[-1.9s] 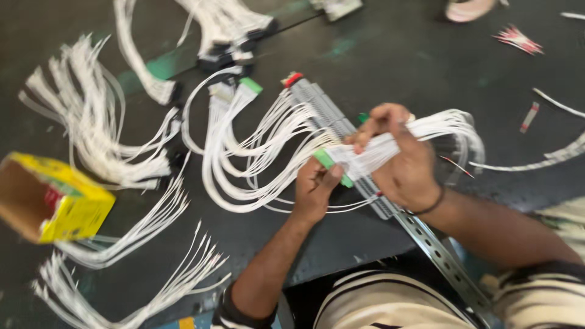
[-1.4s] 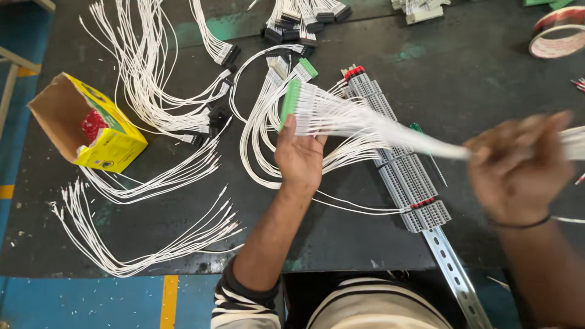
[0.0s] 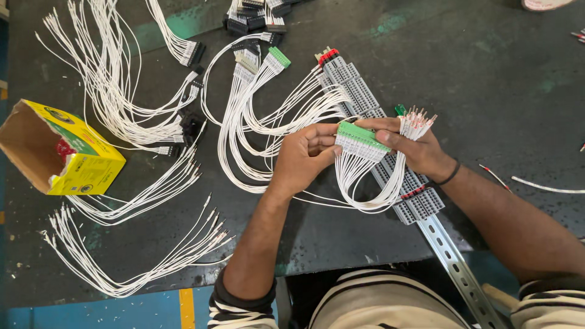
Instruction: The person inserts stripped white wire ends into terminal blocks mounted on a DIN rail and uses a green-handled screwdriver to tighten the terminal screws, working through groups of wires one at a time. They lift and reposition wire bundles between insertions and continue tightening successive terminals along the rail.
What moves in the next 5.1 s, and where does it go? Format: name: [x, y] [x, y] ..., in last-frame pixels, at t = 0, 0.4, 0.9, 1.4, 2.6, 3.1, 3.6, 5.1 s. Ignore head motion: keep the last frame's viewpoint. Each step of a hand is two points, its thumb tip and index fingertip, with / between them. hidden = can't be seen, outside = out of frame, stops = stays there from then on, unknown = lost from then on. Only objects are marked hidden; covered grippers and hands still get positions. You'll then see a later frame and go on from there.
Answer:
left hand: [339, 150]/[341, 129] [340, 152]/[338, 131] [344, 154]/[338, 131] [346, 157]/[337, 132] [351, 156]/[338, 127] stops

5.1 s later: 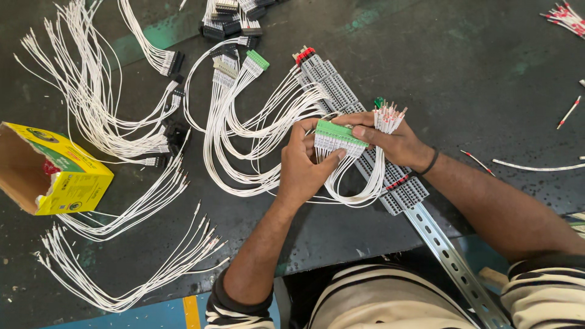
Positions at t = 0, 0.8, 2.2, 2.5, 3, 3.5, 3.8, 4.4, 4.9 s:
white wire harness with green connector: [347, 171] [347, 172] [271, 193] [276, 201] [264, 196] [262, 204] stops
green-handled screwdriver: [380, 104] [380, 104] [380, 104] [380, 104] [380, 104] [380, 104] [380, 104] [380, 104] [376, 145]
left hand: [343, 151]/[322, 124] [345, 154]/[322, 125] [348, 162]/[341, 157] [363, 172]/[357, 158] [341, 145]/[346, 140] [344, 169]/[339, 162] [336, 168]/[329, 160] [338, 168]/[319, 169] [334, 178]/[322, 175]
right hand: [357, 131]/[338, 121] [356, 131]/[338, 121] [429, 141]/[380, 67] [386, 178]/[333, 130] [371, 121]/[342, 113] [359, 164]/[357, 155] [356, 162]/[354, 155] [381, 125]/[383, 96] [376, 153]/[368, 111]

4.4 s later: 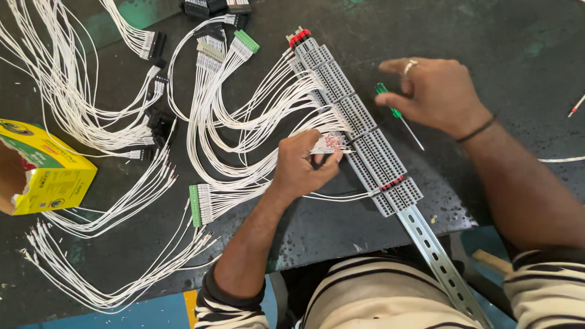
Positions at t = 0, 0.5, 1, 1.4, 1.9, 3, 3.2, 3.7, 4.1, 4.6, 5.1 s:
green-handled screwdriver: [397, 112] [379, 130] [373, 139] [372, 143] [382, 136] [395, 126] [386, 140] [387, 146] [371, 153] [378, 160] [393, 74]
left hand: [338, 155]/[318, 156] [334, 165]/[321, 162] [335, 169]/[323, 162] [336, 169]/[324, 164] [342, 182]/[335, 176] [348, 185]/[337, 179] [349, 185]/[339, 178] [351, 186]/[341, 178] [347, 184]/[344, 172] [350, 186]/[351, 175] [327, 155]/[333, 143]
right hand: [383, 108]/[386, 76] [379, 139]/[372, 93] [371, 150]/[363, 112] [370, 156]/[362, 121] [381, 149]/[371, 127] [387, 139]/[381, 104] [376, 151]/[368, 118] [375, 154]/[370, 120] [365, 168]/[356, 137] [366, 175]/[365, 167] [376, 109]/[372, 106]

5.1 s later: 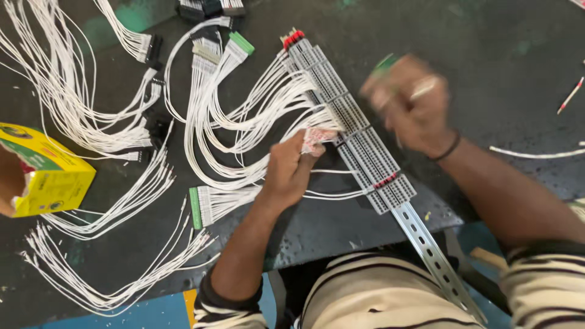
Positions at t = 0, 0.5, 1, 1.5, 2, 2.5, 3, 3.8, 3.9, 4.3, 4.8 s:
white wire harness with green connector: [254, 192] [253, 190] [266, 194] [266, 193] [267, 192] [268, 187] [255, 193] stops
green-handled screwdriver: [386, 71] [368, 128] [358, 140] [356, 153] [357, 164] [365, 144] [371, 128] [372, 130] [368, 133] [380, 96] [364, 113]
left hand: [323, 154]/[329, 141] [330, 159]/[332, 142] [355, 202]/[353, 187] [354, 201]/[352, 180] [355, 199]/[357, 178] [362, 194]/[358, 178] [334, 157]/[327, 148] [329, 154]/[325, 146] [330, 154]/[325, 146] [333, 148]/[322, 141] [331, 148]/[321, 142]
right hand: [369, 107]/[366, 104] [355, 150]/[354, 138] [363, 157]/[344, 131] [356, 168]/[339, 139] [356, 184]/[337, 159] [376, 189]/[371, 179] [365, 138]/[359, 134] [356, 150]/[353, 138] [354, 152]/[350, 139] [383, 102]/[391, 54] [365, 125]/[369, 76]

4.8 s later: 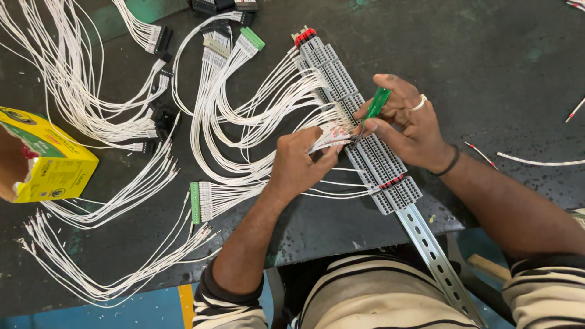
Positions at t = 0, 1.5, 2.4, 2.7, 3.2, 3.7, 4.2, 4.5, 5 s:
green-handled screwdriver: [372, 112] [375, 111] [391, 111] [372, 127] [369, 127] [357, 173] [436, 114] [374, 102] [373, 127]
left hand: [338, 146]/[327, 141] [338, 152]/[326, 146] [345, 164]/[335, 161] [344, 165]/[334, 162] [344, 166]/[335, 162] [348, 174]/[346, 161] [344, 166]/[345, 156] [323, 142]/[326, 131] [335, 149]/[330, 137]
right hand: [372, 125]/[380, 76] [372, 123]/[381, 75] [380, 126]/[392, 78] [370, 138]/[369, 97] [368, 141]/[366, 100] [361, 165]/[357, 152] [383, 132]/[383, 120] [375, 117]/[365, 119] [358, 149]/[356, 139]

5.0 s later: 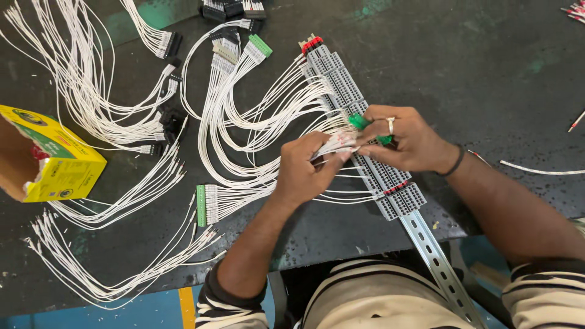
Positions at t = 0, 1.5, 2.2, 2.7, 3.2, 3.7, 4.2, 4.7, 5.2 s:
white wire harness with green connector: [262, 191] [273, 190] [264, 192] [263, 189] [266, 189] [269, 188] [277, 190] [280, 198] [281, 191]
green-handled screwdriver: [378, 133] [383, 192] [371, 112] [375, 132] [380, 130] [381, 137] [370, 164] [368, 168] hidden
left hand: [339, 154]/[335, 143] [362, 201]/[363, 185] [338, 147]/[334, 142] [345, 153]/[344, 142] [342, 155]/[340, 144] [353, 174]/[352, 161] [366, 206]/[364, 190] [366, 209]/[365, 192] [368, 200]/[367, 188]
right hand: [362, 155]/[360, 145] [371, 195]/[364, 184] [376, 122]/[369, 121] [364, 153]/[363, 141] [366, 151]/[365, 141] [376, 158]/[366, 144] [369, 180]/[353, 151] [368, 185]/[350, 157] [394, 194]/[393, 181]

